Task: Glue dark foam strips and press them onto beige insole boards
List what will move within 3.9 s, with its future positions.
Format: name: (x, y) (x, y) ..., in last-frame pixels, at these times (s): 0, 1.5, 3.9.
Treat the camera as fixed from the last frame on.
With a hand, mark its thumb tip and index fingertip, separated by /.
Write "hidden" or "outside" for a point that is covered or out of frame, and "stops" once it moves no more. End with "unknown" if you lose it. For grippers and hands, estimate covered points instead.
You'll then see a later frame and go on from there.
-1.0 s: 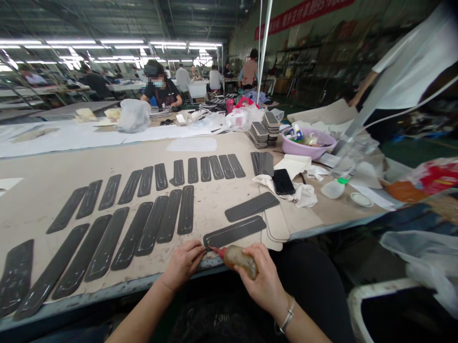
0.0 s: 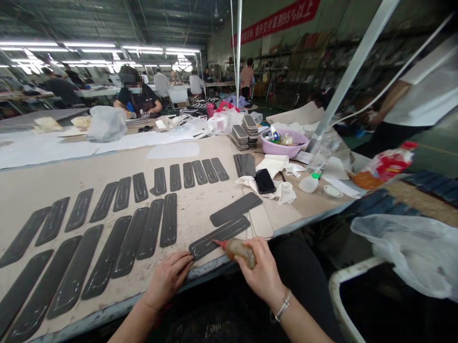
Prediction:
glue squeeze bottle with red nozzle: (238, 251) (268, 241) (296, 235)
dark foam strip: (219, 237) (218, 237) (232, 165)
dark foam strip: (236, 209) (236, 209) (245, 204)
left hand: (190, 264)/(194, 259) (191, 263)/(194, 256) (230, 205)/(227, 203)
right hand: (243, 256)/(244, 246) (269, 243)/(276, 235) (303, 233)/(302, 229)

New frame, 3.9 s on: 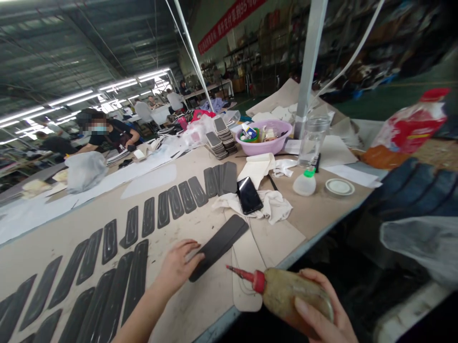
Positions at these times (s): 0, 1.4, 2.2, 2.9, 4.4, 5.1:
glue squeeze bottle with red nozzle: (292, 297) outside (203, 337) outside outside (226, 340)
dark foam strip: (218, 246) (167, 337) (167, 332) (165, 333) outside (170, 338)
left hand: (202, 251)/(201, 245) outside outside outside outside outside
right hand: (301, 300)/(302, 277) outside/(209, 336) outside/(208, 334) outside/(206, 342) outside outside/(231, 334)

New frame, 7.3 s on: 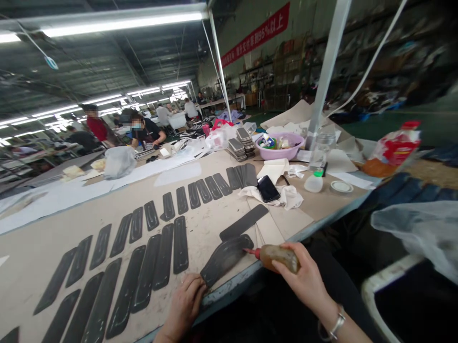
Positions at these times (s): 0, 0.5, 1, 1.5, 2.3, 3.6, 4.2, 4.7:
glue squeeze bottle with red nozzle: (276, 257) (286, 252) (289, 250) (283, 248) (280, 250) (234, 269) (266, 244) (230, 275)
dark foam strip: (226, 257) (199, 218) (218, 197) (213, 211) stops
dark foam strip: (243, 223) (243, 223) (243, 223) (243, 223) (244, 223) (227, 251) stops
left hand: (202, 287)/(206, 288) (172, 216)/(170, 218) (197, 207)/(197, 207) (193, 219)/(193, 222) (228, 242)/(230, 240) (205, 285)/(211, 280) stops
right hand: (278, 260)/(282, 249) (290, 253)/(296, 241) (294, 251)/(298, 240) (288, 249)/(292, 238) (285, 251)/(290, 239) (240, 275)/(238, 265) (268, 247)/(271, 239) (236, 282)/(233, 269)

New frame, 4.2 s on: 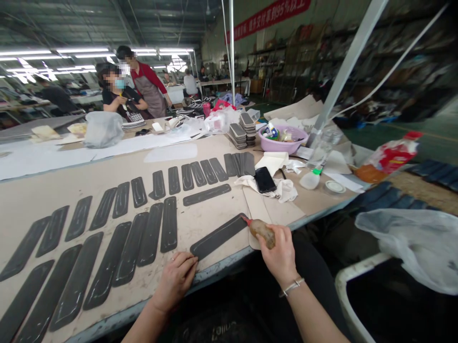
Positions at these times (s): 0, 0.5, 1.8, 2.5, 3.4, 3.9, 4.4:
glue squeeze bottle with red nozzle: (261, 232) (223, 258) (240, 250) (268, 229) (270, 232) (283, 234) (317, 244)
dark foam strip: (219, 236) (220, 235) (219, 235) (218, 234) (221, 233) (247, 210) (278, 183)
right hand: (263, 235)/(267, 227) (228, 264)/(227, 253) (242, 255)/(242, 245) (270, 234)/(276, 227) (270, 237)/(273, 228) (292, 238)/(297, 228) (337, 248)/(320, 230)

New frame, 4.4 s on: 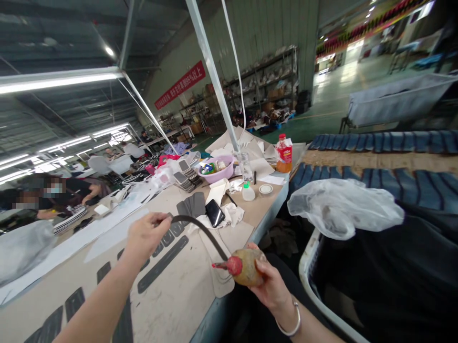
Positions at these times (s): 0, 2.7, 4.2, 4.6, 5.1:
glue squeeze bottle with red nozzle: (246, 267) hidden (240, 267) stops
dark foam strip: (200, 227) (251, 217) stops
small stack of dark foam strips: (198, 203) (194, 198) (204, 227) stops
left hand: (167, 219)/(167, 221) (190, 204)/(183, 203) (204, 244)/(208, 249) (205, 244)/(206, 245) unknown

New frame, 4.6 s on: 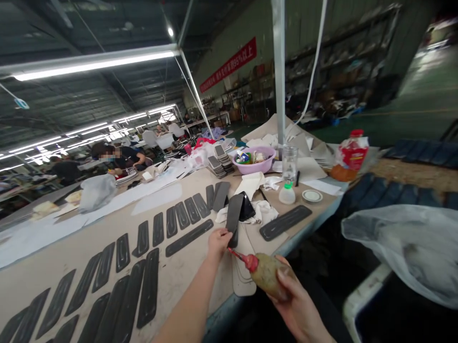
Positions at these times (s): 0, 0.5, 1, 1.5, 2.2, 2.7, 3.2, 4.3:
glue squeeze bottle with red nozzle: (268, 273) (269, 274) (269, 274) (270, 272) (248, 279) (230, 281) (207, 287) (206, 294)
dark foam strip: hidden hidden hidden (226, 210) (186, 260) (203, 292) (204, 305) (204, 305)
dark foam strip: hidden hidden hidden hidden (206, 260) (206, 260) (186, 293) (181, 304)
right hand: (280, 273)/(278, 261) (283, 273)/(281, 261) (281, 273)/(279, 260) (280, 273)/(280, 261) (256, 279)/(258, 264) (238, 284)/(239, 267) (215, 284)/(221, 271) (213, 292)/(219, 274)

